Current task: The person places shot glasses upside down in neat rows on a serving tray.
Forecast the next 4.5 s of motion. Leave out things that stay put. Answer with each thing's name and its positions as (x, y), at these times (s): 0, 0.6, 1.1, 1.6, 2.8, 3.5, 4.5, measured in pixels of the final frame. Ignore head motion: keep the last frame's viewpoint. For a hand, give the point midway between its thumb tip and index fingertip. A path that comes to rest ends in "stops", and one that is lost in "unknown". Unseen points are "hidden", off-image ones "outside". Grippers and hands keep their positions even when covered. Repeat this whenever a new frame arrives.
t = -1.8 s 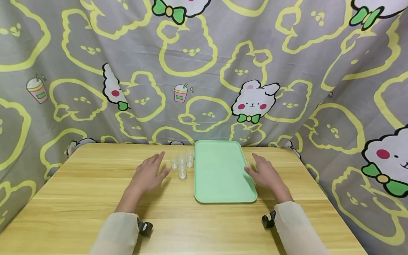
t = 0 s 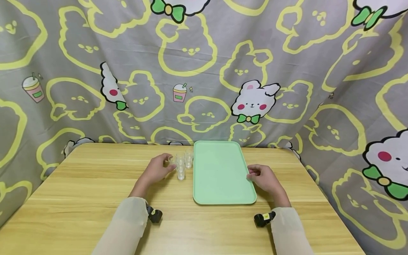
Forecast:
clear shot glass: (172, 163) (172, 163) (171, 162) (170, 155) (203, 140) (219, 145) (233, 154)
left hand: (173, 162) (174, 165) (173, 164) (170, 157) (207, 143) (222, 148) (237, 153)

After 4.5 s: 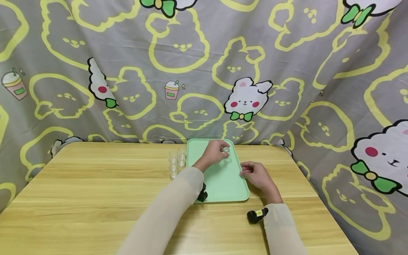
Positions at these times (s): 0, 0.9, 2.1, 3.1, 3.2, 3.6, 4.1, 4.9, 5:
clear shot glass: (173, 158) (173, 158) (173, 158) (173, 158) (173, 158) (173, 158) (172, 157) (166, 143) (166, 140)
left hand: (230, 151) (231, 152) (194, 132) (170, 154) (170, 155) (170, 160) (172, 160) (167, 147) (167, 144)

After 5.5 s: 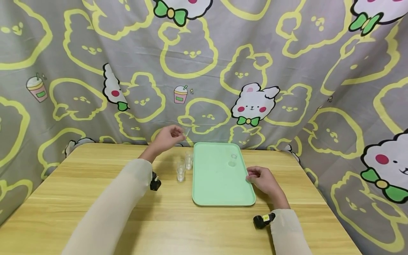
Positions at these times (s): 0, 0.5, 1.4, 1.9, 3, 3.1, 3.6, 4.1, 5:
clear shot glass: (184, 132) (199, 131) (218, 138) (217, 147) (223, 158) stops
left hand: (184, 135) (199, 134) (216, 140) (221, 146) (227, 156) (227, 157) (229, 157) (227, 155) (206, 144)

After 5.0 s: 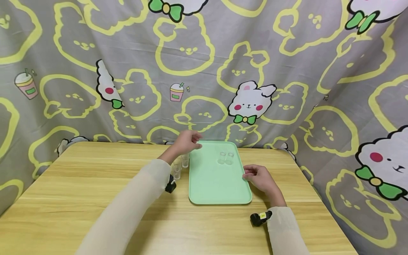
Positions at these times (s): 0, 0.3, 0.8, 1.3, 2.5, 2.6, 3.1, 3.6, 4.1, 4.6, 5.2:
clear shot glass: hidden (186, 155) (186, 155) (186, 155) (186, 155) (186, 155) (185, 153) (182, 150) (182, 141) (185, 134) (199, 133)
left hand: (202, 143) (192, 142) (180, 146) (180, 150) (185, 153) (186, 154) (184, 154) (182, 149) (182, 141) (186, 134) (201, 133)

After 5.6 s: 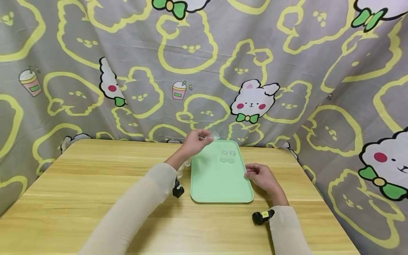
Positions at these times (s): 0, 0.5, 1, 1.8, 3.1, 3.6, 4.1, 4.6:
clear shot glass: (213, 136) (212, 144) (211, 149) (214, 154) stops
left hand: (213, 137) (216, 144) (216, 147) (218, 152) (220, 153) (220, 154) (219, 154) (217, 146)

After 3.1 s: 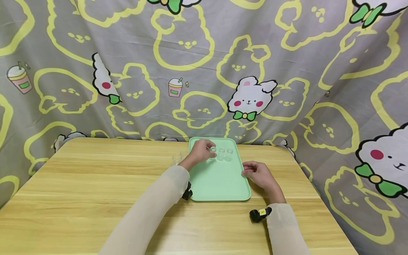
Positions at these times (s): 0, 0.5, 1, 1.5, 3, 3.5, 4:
left hand: (217, 152) (217, 152) (216, 152) (214, 144) (180, 150) (178, 158) (173, 163)

